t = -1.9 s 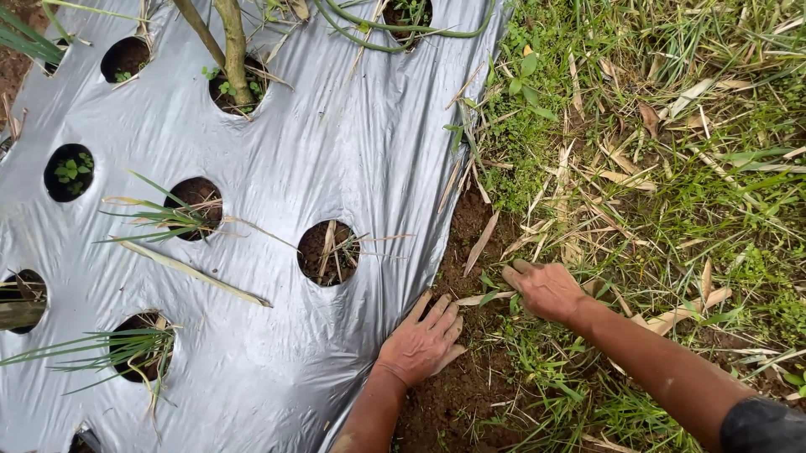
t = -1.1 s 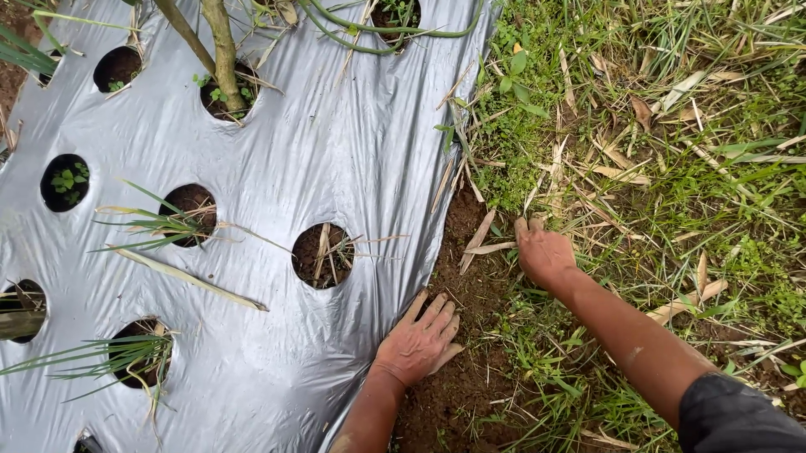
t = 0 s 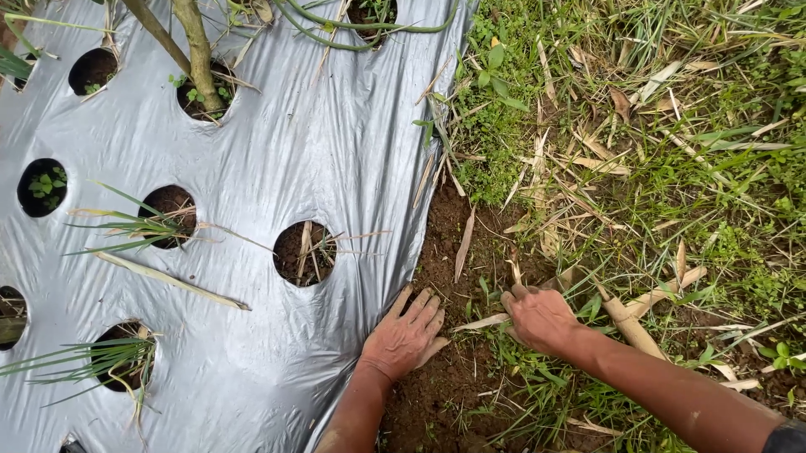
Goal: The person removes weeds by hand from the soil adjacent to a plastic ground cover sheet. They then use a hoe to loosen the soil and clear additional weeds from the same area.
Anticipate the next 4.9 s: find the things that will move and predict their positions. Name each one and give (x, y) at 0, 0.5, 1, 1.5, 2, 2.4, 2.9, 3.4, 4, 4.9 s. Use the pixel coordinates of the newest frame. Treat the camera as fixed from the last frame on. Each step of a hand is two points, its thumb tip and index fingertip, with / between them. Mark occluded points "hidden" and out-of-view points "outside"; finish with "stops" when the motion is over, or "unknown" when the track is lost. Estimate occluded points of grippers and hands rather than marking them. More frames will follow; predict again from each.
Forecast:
left hand: (449, 344)/(446, 308) (450, 343)/(447, 308) (450, 344)/(448, 308) (451, 345)/(448, 308) (461, 347)/(454, 315) (508, 348)/(509, 314) (519, 349)/(514, 321) (520, 350)/(513, 323) (521, 352)/(512, 326) (522, 361)/(512, 330)
right hand: (510, 319)/(500, 292) (517, 251)/(496, 234) (509, 282)/(497, 263) (508, 244)/(496, 230) (495, 253)/(497, 257) (521, 332)/(525, 327) (526, 256)/(511, 234) (515, 260)/(502, 244) (535, 231)/(539, 210) (514, 282)/(503, 268)

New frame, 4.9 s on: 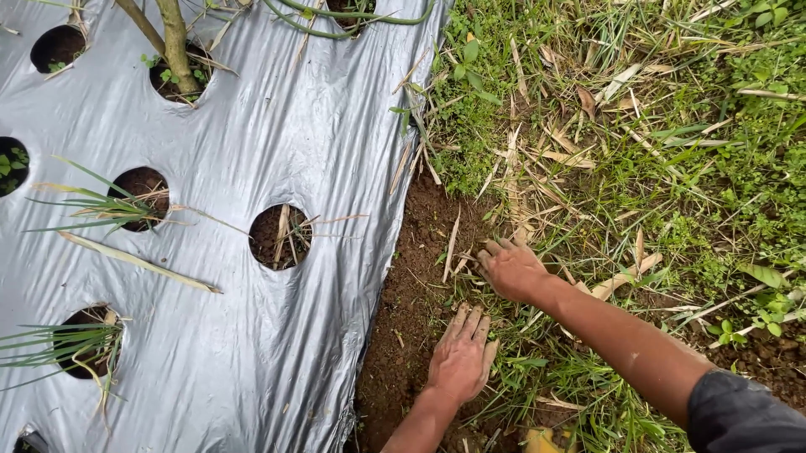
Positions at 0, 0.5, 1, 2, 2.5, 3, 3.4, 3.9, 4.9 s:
small hoe with wooden handle: (581, 291) (581, 291) (582, 294) (714, 296) (723, 307) stops
bunch of green grassy weeds: (529, 361) (532, 385) (553, 385) (614, 390) (579, 404) (578, 401) (572, 397) stops
left hand: (496, 343)/(486, 315) (496, 392)/(487, 371) (519, 387)/(514, 359) (604, 365)/(591, 325) (608, 419)/(594, 398) (603, 387)/(593, 359) (604, 400)/(596, 366) (608, 410)/(594, 370) (605, 408)/(590, 374)
right hand: (488, 268)/(478, 255) (500, 363)/(487, 348) (564, 327)/(578, 311) (693, 333)/(712, 331) (610, 346)/(603, 324) (641, 336)/(616, 317) (609, 320)/(606, 299) (614, 317)/(625, 295) (635, 298)/(641, 290)

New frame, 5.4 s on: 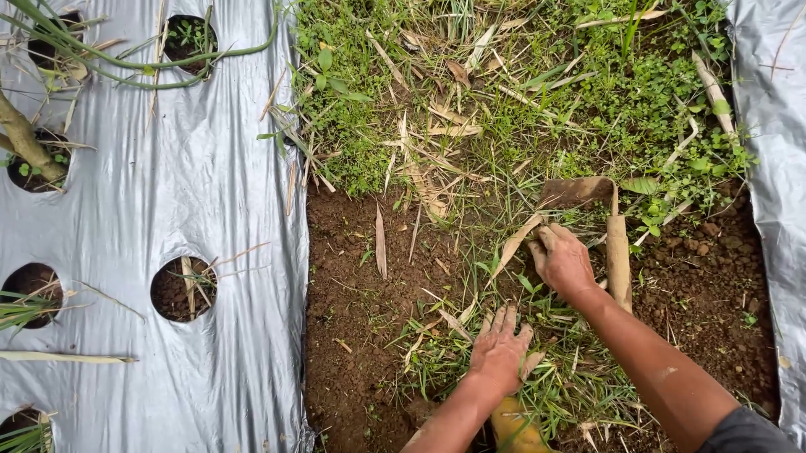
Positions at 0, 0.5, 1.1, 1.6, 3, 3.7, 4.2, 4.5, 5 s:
left hand: (543, 353)/(529, 325) (543, 354)/(528, 324) (543, 357)/(525, 326) (540, 359)/(524, 327) (530, 359)/(522, 326) (511, 366)/(520, 333) (533, 363)/(524, 329) stops
right hand: (531, 250)/(536, 234) (526, 258)/(526, 243) (522, 269)/(520, 266) (503, 269)/(495, 252) (481, 269)/(481, 252) (505, 263)/(507, 239) (513, 248)/(523, 232) (511, 260)/(493, 245) (484, 267)/(482, 246)

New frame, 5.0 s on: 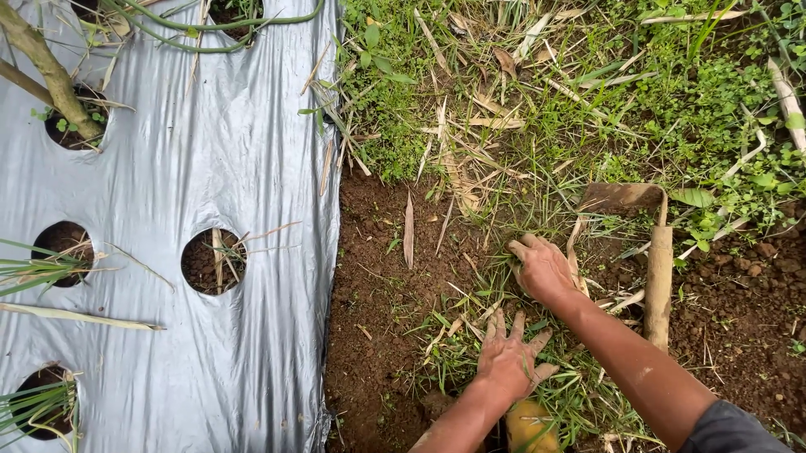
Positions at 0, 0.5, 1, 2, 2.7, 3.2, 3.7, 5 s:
left hand: (557, 371)/(548, 334) (557, 369)/(548, 333) (554, 373)/(545, 336) (554, 371)/(546, 334) (556, 372)/(547, 334) (524, 352)/(518, 319) (558, 368)/(548, 333) (554, 372)/(547, 335)
right hand: (510, 266)/(510, 244) (515, 254)/(507, 232) (534, 242)/(550, 226) (528, 238)/(521, 225) (516, 236)/(524, 225) (561, 220)/(571, 229) (558, 288)/(536, 269) (551, 235)/(548, 248)

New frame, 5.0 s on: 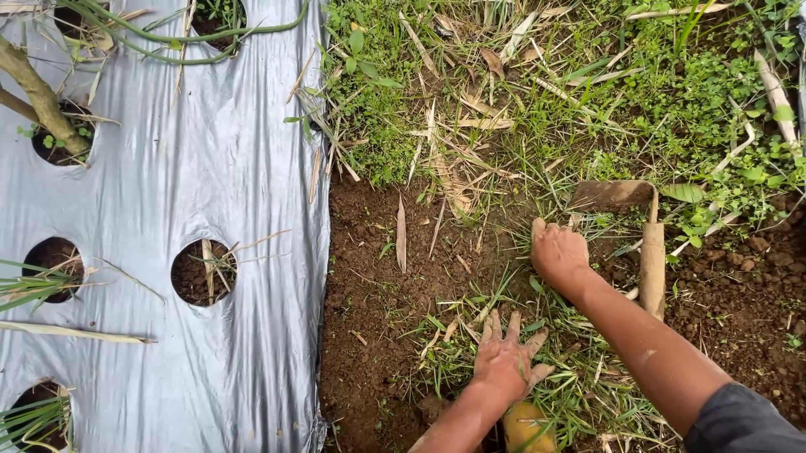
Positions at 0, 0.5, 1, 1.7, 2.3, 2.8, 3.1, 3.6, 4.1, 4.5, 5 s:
bunch of green grassy weeds: (528, 350) (528, 350) (528, 350) (528, 350) (528, 350) (523, 341) (534, 350) (535, 361) (530, 361) (521, 340) (575, 414)
left hand: (553, 369)/(545, 332) (551, 371)/(544, 333) (552, 368)/(545, 331) (522, 365)/(522, 319) (528, 365)/(521, 324) (543, 360)/(525, 332) (526, 344)/(507, 319) (502, 365)/(453, 321) (511, 338)/(463, 315) (504, 321)/(459, 313) (515, 323)/(471, 309)
right hand: (546, 232)/(544, 245) (534, 275)/(521, 270) (515, 262)/(490, 249) (472, 252)/(471, 252) (489, 233)/(476, 220) (533, 294)/(517, 283) (574, 302)/(555, 285) (567, 385)/(587, 331) (517, 360)/(577, 327) (509, 352)/(517, 315) (551, 368)/(567, 317)

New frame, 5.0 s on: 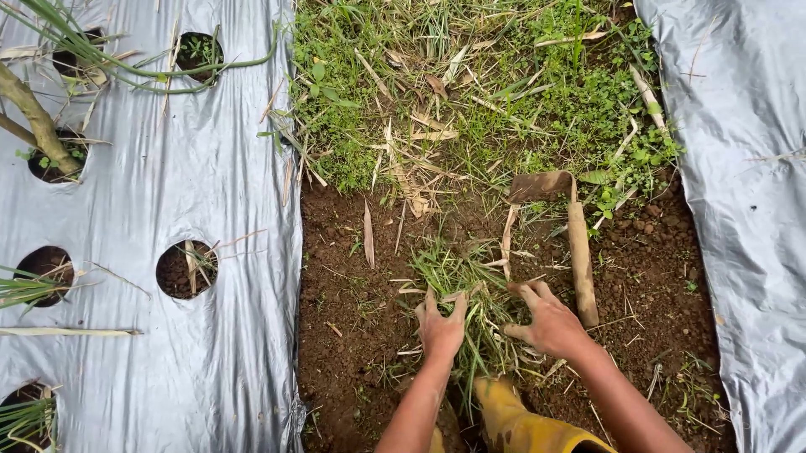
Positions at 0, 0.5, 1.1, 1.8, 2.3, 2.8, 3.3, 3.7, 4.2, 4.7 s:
small hoe with wooden handle: (576, 214) (576, 214) (576, 214) (600, 194) (627, 200) (755, 131) (749, 132) (739, 164) (736, 181) (689, 205)
bunch of green grassy weeds: (469, 292) (506, 296) stops
left hand: (465, 294)/(430, 291) (478, 268)/(451, 249) (518, 210)/(494, 193) (605, 199)/(589, 188) (563, 184)/(557, 180) (634, 199)/(634, 180) (626, 212)/(624, 191) (629, 211)/(634, 187) (615, 212)/(611, 204) (591, 220)/(578, 228)
right hand: (500, 332)/(512, 289) (559, 322)/(581, 297) (678, 255)/(680, 252) (597, 265)/(612, 248) (641, 259)/(640, 273) (707, 223)/(726, 224) (700, 224)/(729, 214) (690, 245)/(714, 243) (683, 262)/(706, 259) (654, 285)/(669, 285)

